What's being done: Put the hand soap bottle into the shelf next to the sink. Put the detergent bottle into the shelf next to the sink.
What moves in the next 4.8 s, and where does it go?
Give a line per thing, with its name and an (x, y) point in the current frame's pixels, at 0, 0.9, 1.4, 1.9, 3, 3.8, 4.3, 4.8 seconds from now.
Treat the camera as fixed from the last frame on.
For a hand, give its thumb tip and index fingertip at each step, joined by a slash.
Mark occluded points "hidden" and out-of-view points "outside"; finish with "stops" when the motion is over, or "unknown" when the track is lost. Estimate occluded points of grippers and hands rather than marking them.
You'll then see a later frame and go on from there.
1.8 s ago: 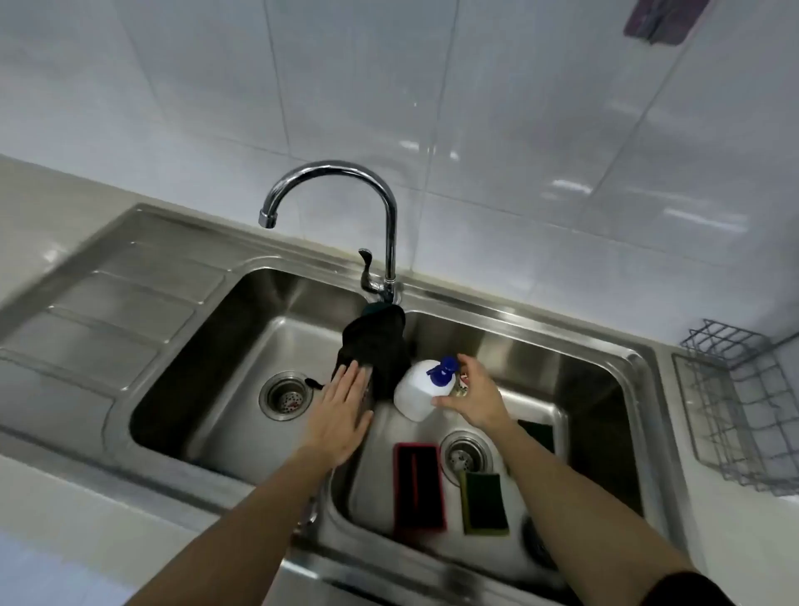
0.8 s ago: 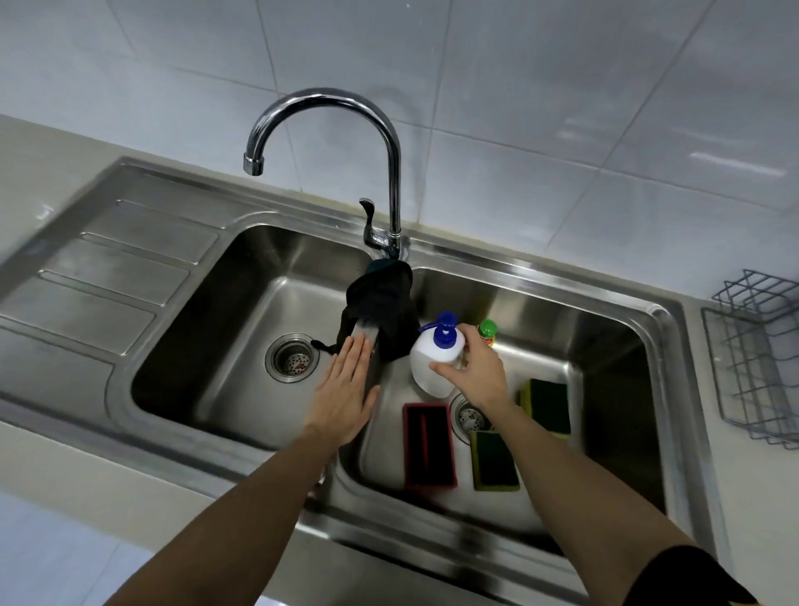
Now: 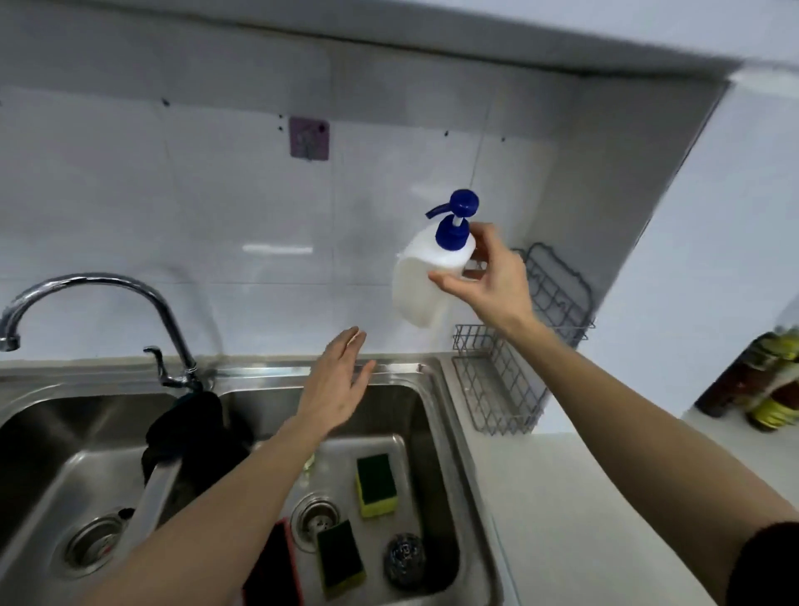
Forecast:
white soap bottle with blue pump: (432, 266) (508, 237) (510, 240) (503, 232) (510, 226) hidden hidden (499, 248)
yellow detergent bottle with green cap: (303, 436) (303, 436) (303, 436) (303, 436) (303, 436) (303, 436) (300, 441) (326, 422)
left hand: (372, 360)/(363, 330) (535, 310)/(512, 284) (533, 311)/(511, 285) (532, 310)/(510, 285) (453, 327)/(441, 306) (206, 506)/(188, 459) (204, 504)/(185, 458) (207, 500)/(191, 453)
right hand: (430, 276)/(459, 229) (516, 213)/(551, 202) (512, 271)/(535, 247) (509, 262)/(526, 241) (500, 268)/(511, 275) (302, 448)/(317, 426) (292, 452)/(309, 432) (315, 432)/(331, 409)

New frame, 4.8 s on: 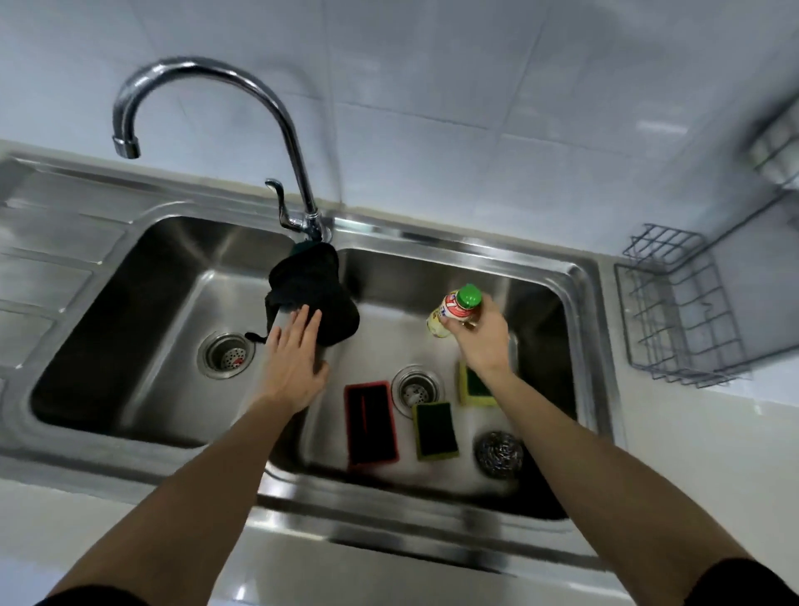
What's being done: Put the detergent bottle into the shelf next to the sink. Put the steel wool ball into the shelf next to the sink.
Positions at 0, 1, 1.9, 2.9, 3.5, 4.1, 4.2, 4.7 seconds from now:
yellow detergent bottle with green cap: (454, 311) outside outside outside stops
left hand: (327, 359)/(313, 309) outside outside (596, 283)/(590, 243) (315, 385)/(308, 337) (301, 396)/(286, 344) stops
right hand: (443, 320)/(462, 297) outside outside (791, 226)/outside (448, 411)/(449, 398) (494, 448)/(499, 422) (499, 451)/(505, 424) (486, 461)/(512, 440)

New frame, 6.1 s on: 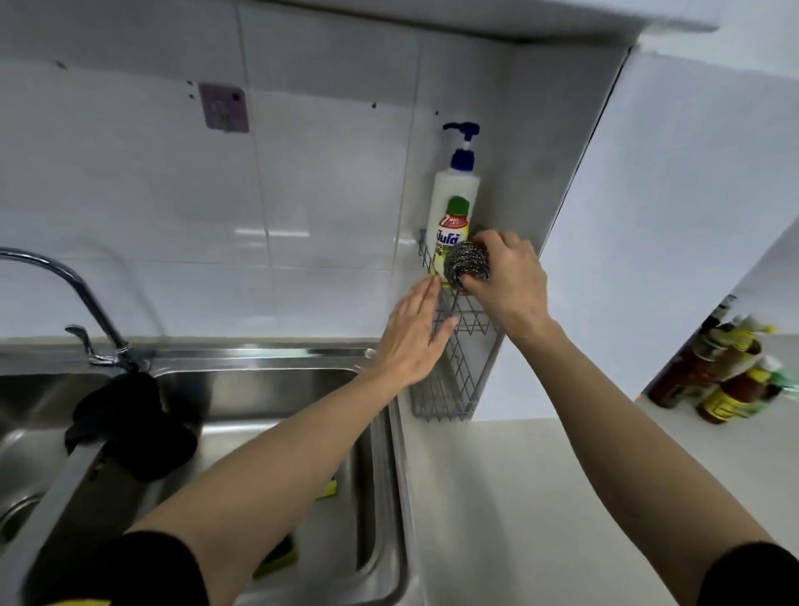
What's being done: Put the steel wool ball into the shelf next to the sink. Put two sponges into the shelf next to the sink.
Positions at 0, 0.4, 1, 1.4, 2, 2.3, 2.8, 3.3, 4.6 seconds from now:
steel wool ball: (466, 264) (462, 289) (460, 300) stops
thick yellow-green sponge: (328, 487) (328, 487) (328, 487) (328, 487) (328, 487) (328, 487) (328, 487) (323, 467) (430, 331)
left hand: (456, 316)/(437, 278) (457, 314)/(439, 284) (456, 313)/(438, 284) (457, 313)/(439, 284) (410, 324)/(395, 292) (275, 388)/(266, 359) (118, 505)/(104, 459) (116, 502)/(99, 458) (377, 381)/(368, 361)
right hand: (465, 276)/(479, 243) (467, 272)/(482, 264) (465, 278)/(475, 283) (466, 279)/(466, 274) (455, 263)/(450, 255) (368, 316)/(361, 309) (312, 462)/(328, 451) (313, 471)/(335, 479) (426, 339)/(439, 338)

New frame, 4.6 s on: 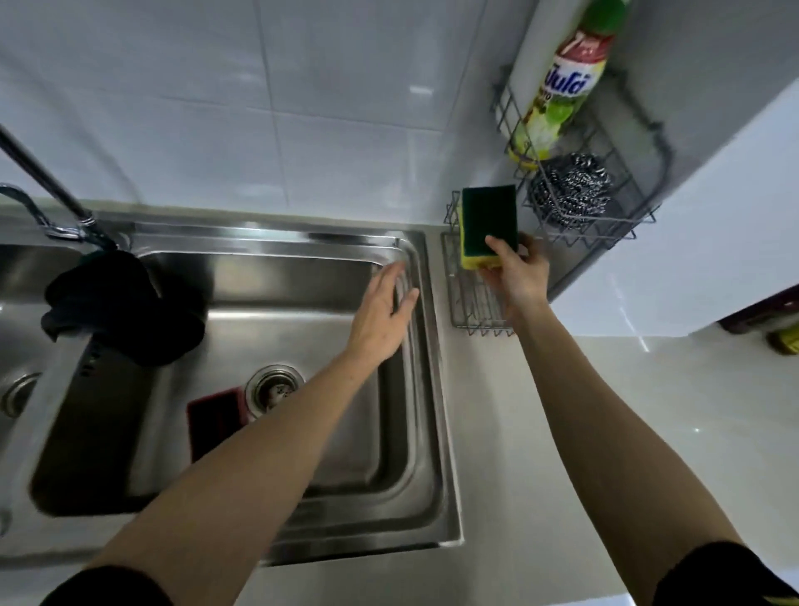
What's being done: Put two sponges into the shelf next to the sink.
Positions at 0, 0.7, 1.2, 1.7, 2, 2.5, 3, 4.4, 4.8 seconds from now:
thick yellow-green sponge: (488, 226) (474, 226) (476, 230) (474, 229) (475, 230) (472, 241) stops
thin yellow-green sponge: (295, 424) (295, 424) (295, 424) (295, 424) (295, 424) (295, 424) (291, 427) (383, 287) (419, 259)
left hand: (421, 290)/(408, 261) (475, 297)/(463, 265) (476, 295)/(464, 263) (475, 295)/(464, 264) (474, 294)/(463, 265) (310, 342)/(300, 313) (102, 427)/(79, 377) (266, 336)/(245, 295) (458, 292)/(439, 257)
right hand: (488, 238)/(501, 238) (484, 234)/(489, 238) (489, 246)/(497, 235) (493, 250)/(484, 223) (488, 255)/(488, 222) (404, 277)/(400, 257) (275, 413)/(287, 392) (399, 291)/(413, 277) unknown

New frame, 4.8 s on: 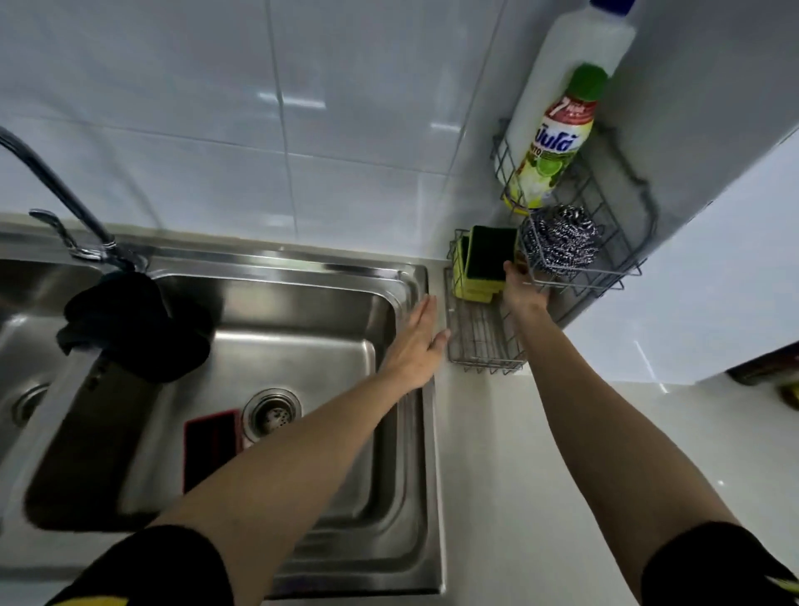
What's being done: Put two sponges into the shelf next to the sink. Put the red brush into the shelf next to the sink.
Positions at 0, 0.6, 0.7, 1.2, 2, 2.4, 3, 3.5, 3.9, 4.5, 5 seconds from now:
thin yellow-green sponge: (416, 293) (468, 259) (478, 253) stops
red and black brush: (211, 450) (211, 450) (211, 450) (211, 450) (211, 450) (206, 458) (213, 456) (241, 415) (350, 358) (502, 333) (488, 328)
left hand: (451, 329)/(435, 293) (472, 330)/(463, 293) (472, 329)/(464, 292) (470, 330)/(462, 292) (156, 404)/(150, 364) (68, 429)/(64, 384) (72, 426)/(64, 383) (81, 424)/(72, 380) (238, 378)/(237, 339) (467, 339)/(458, 303) (468, 345)/(463, 306)

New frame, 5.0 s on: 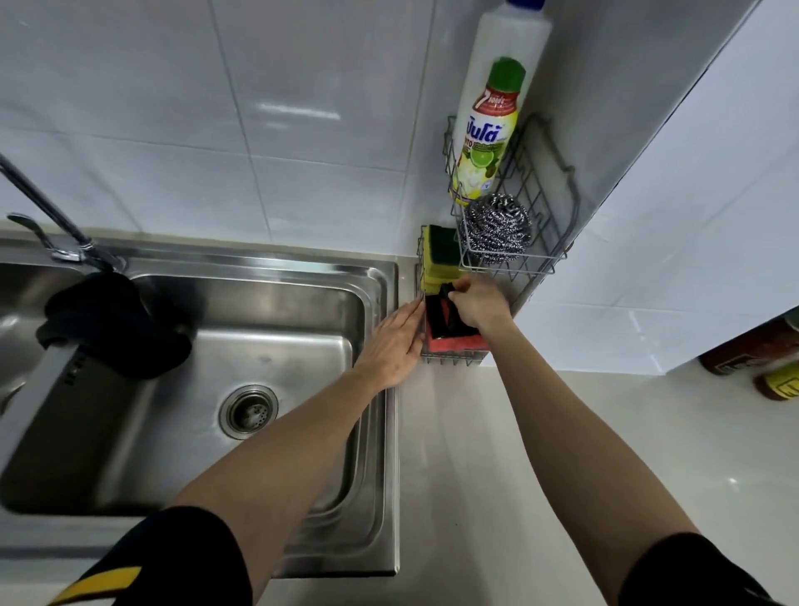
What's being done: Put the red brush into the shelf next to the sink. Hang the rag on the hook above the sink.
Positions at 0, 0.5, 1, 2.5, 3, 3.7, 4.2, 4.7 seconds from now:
black rag: (112, 325) (112, 325) (112, 325) (110, 325) (123, 327) (104, 299) (169, 287) (199, 292)
left hand: (425, 335)/(422, 298) (427, 336)/(422, 299) (427, 335)/(421, 298) (35, 313)/(27, 310) (54, 314)/(57, 318) (18, 276)/(35, 288) (43, 240)/(71, 233) (179, 186)/(203, 199)
right hand: (452, 292)/(451, 284) (451, 307)/(447, 296) (462, 317)/(455, 299) (120, 339)/(137, 311) (113, 340)/(131, 323) (104, 287)/(100, 280) (203, 266)/(205, 256) (211, 310)/(222, 263)

